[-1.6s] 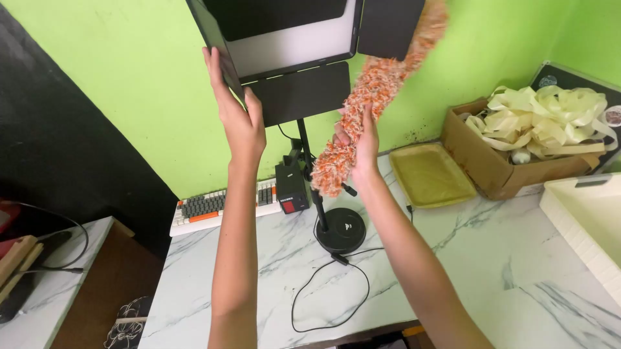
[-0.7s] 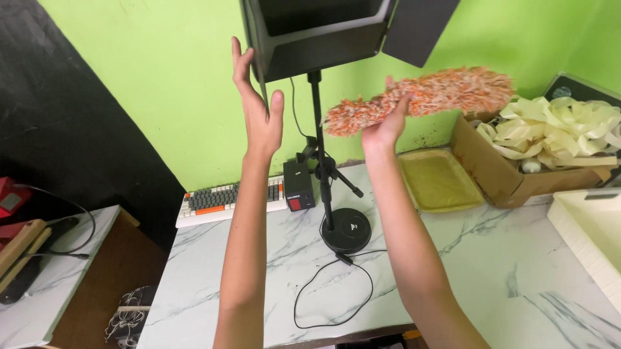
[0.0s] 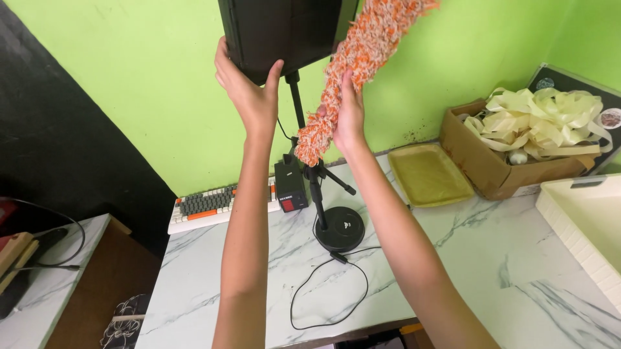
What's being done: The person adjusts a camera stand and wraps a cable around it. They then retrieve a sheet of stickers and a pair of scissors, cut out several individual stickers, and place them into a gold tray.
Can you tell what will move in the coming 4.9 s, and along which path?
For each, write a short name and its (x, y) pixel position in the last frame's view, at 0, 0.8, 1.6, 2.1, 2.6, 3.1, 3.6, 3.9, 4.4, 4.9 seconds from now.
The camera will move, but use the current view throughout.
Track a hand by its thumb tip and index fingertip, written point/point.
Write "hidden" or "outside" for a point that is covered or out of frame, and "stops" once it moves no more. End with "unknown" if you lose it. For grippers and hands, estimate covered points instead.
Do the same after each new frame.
orange fluffy duster: (357, 63) (306, 47) (323, 156) (368, 176) (360, 267) (424, 246) (420, 257) stops
black stand with light panel: (310, 169) (306, 160) (308, 180) (306, 164) (293, 180) (283, 180) stops
black cable with inline switch: (339, 258) (339, 258) (339, 258) (339, 258) (339, 258) (339, 258) (339, 258) (298, 252) (290, 266) (288, 258)
left hand: (280, 62)/(224, 37) (237, 56)/(204, 32) (286, 147)/(290, 141) (308, 157)/(280, 137) (317, 220)/(292, 204) (326, 280)/(316, 266) (342, 306)/(349, 295) (315, 302)/(318, 292) (331, 298)/(335, 298) (272, 305)/(280, 301)
right hand: (353, 73)/(349, 67) (318, 110)/(320, 98) (362, 184)/(364, 175) (372, 208)/(371, 199) (373, 291)/(370, 284) (443, 287)/(450, 268) (372, 271)/(363, 254) (349, 257)/(347, 256) (328, 251)/(321, 250) (312, 304)/(312, 301)

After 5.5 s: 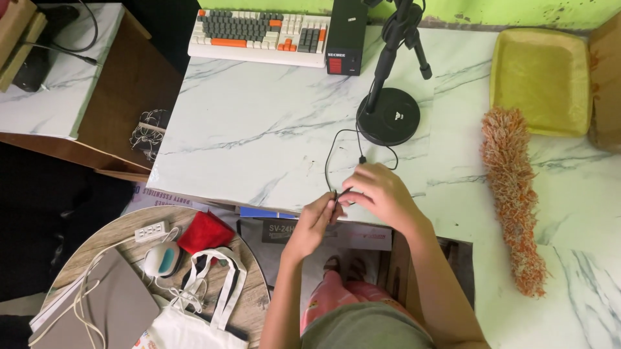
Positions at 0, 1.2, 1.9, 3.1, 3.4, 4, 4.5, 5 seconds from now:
black cable with inline switch: (349, 184) (331, 188) (318, 189) (320, 172) (311, 154) (315, 139) (359, 102) (367, 93)
left hand: (333, 201)/(339, 208) (321, 200)/(327, 203) (307, 185)/(315, 184) (289, 167)/(293, 183) (291, 138)/(303, 136) (313, 124)/(315, 143) (362, 69)/(355, 93) (372, 73)/(369, 87)
right hand: (342, 197)/(348, 189) (333, 223)/(336, 217) (336, 233)/(340, 232) (330, 175)/(328, 168) (332, 162)/(330, 145) (373, 98)/(367, 92) (375, 79)/(358, 91) (371, 83)/(367, 78)

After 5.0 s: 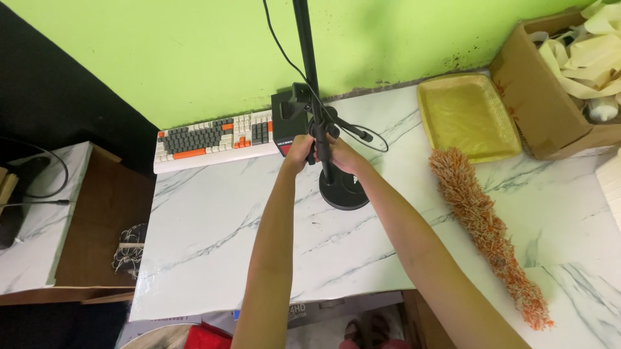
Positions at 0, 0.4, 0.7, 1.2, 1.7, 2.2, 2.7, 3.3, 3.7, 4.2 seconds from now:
black cable with inline switch: (312, 153) (333, 143) (334, 141) (334, 191) (331, 215) (309, 228) (290, 212) (237, 160) (289, 142) (270, 111)
left hand: (316, 135)/(317, 147) (324, 133)/(324, 138) (319, 134)/(320, 141) (319, 184)/(319, 180) (327, 207)/(334, 198) (303, 219)/(314, 228) (286, 214)/(295, 215) (229, 163)/(239, 150) (283, 140)/(296, 142) (251, 94)/(269, 114)
right hand: (317, 144)/(313, 140) (326, 132)/(324, 133) (327, 132)/(324, 131) (339, 172)/(337, 180) (321, 195)/(320, 202) (327, 197)/(314, 186) (301, 232)/(307, 229) (284, 180)/(280, 178) (286, 149)/(287, 135) (318, 108)/(316, 76)

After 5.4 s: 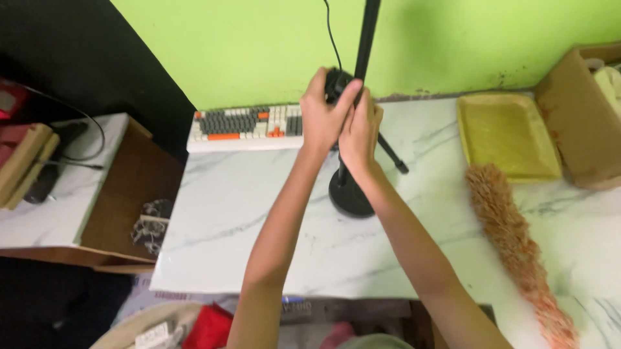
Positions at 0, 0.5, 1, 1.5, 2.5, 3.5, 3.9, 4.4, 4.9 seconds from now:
black stand with light panel: (357, 102) (244, 103) (171, 96) (157, 85) (175, 108) (165, 98) (171, 100) (173, 105) (173, 106)
black cable with inline switch: (337, 84) (214, 96) (136, 81) (132, 78) (132, 79) (122, 62) (128, 68) (141, 78) (150, 81)
left hand: (359, 82)/(337, 77) (244, 91)/(232, 99) (169, 79)/(158, 79) (130, 80)/(147, 81) (119, 79)/(145, 95) (123, 56)/(133, 62) (157, 93)/(145, 69) (170, 104)/(153, 87) (153, 107)/(160, 93)
right hand: (348, 106)/(354, 90) (249, 113)/(249, 95) (174, 96)/(177, 80) (160, 87)/(165, 68) (166, 76)/(155, 79) (153, 75)/(146, 67) (161, 83)/(158, 74) (178, 91)/(172, 76) (174, 64)/(168, 78)

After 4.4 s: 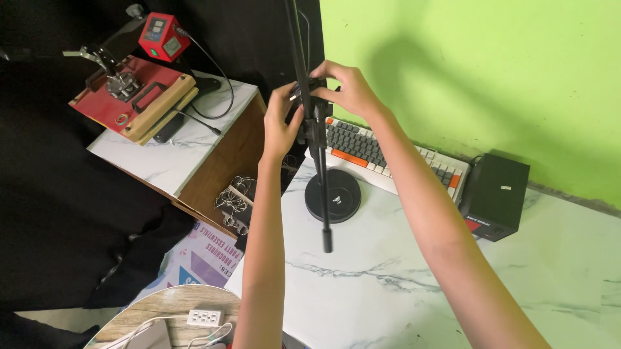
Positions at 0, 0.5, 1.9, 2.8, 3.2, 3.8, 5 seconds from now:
orange fluffy duster: outside outside outside outside outside outside (430, 324)
black stand with light panel: (312, 118) (311, 119) (294, 142) stops
black cable with inline switch: (301, 92) (307, 96) (293, 121) (293, 121) hidden hidden hidden
left hand: (303, 106)/(295, 85) (284, 103)/(296, 89) (295, 201)/(282, 184) (378, 296)/(382, 281) outside outside (357, 334)/(360, 323)
right hand: (315, 95)/(316, 78) (328, 70)/(311, 78) (315, 182)/(327, 154) (386, 301)/(391, 277) outside outside outside/(440, 339)

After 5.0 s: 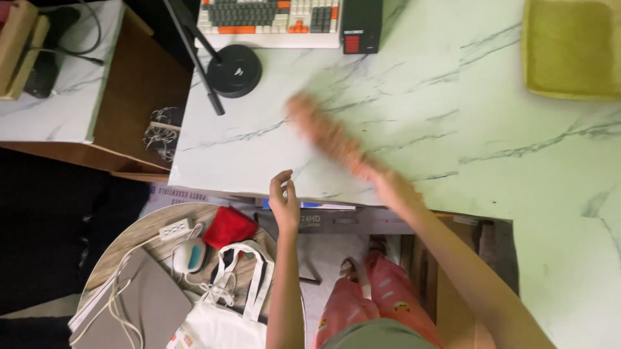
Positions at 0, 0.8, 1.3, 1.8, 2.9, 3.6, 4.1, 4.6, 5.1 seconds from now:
orange fluffy duster: (347, 153) (416, 211) (522, 285) (612, 317) outside hidden hidden hidden hidden
colorful sticker sheet: (184, 338) (184, 338) (184, 338) (184, 338) (184, 338) (184, 338) (191, 340) (221, 325) (246, 320)
left hand: (288, 181)/(288, 173) (342, 207)/(349, 199) (474, 274)/(484, 266) (539, 309)/(553, 299) (348, 261)/(344, 239) (230, 340)/(218, 337) outside outside (235, 348)/(236, 347)
right hand: (378, 176)/(361, 163) (422, 247)/(429, 235) (503, 320)/(520, 305) (582, 346)/(602, 332) (351, 264)/(347, 240) (245, 320)/(237, 309) (229, 315)/(226, 303) (211, 299)/(206, 285) (252, 275)/(255, 253)

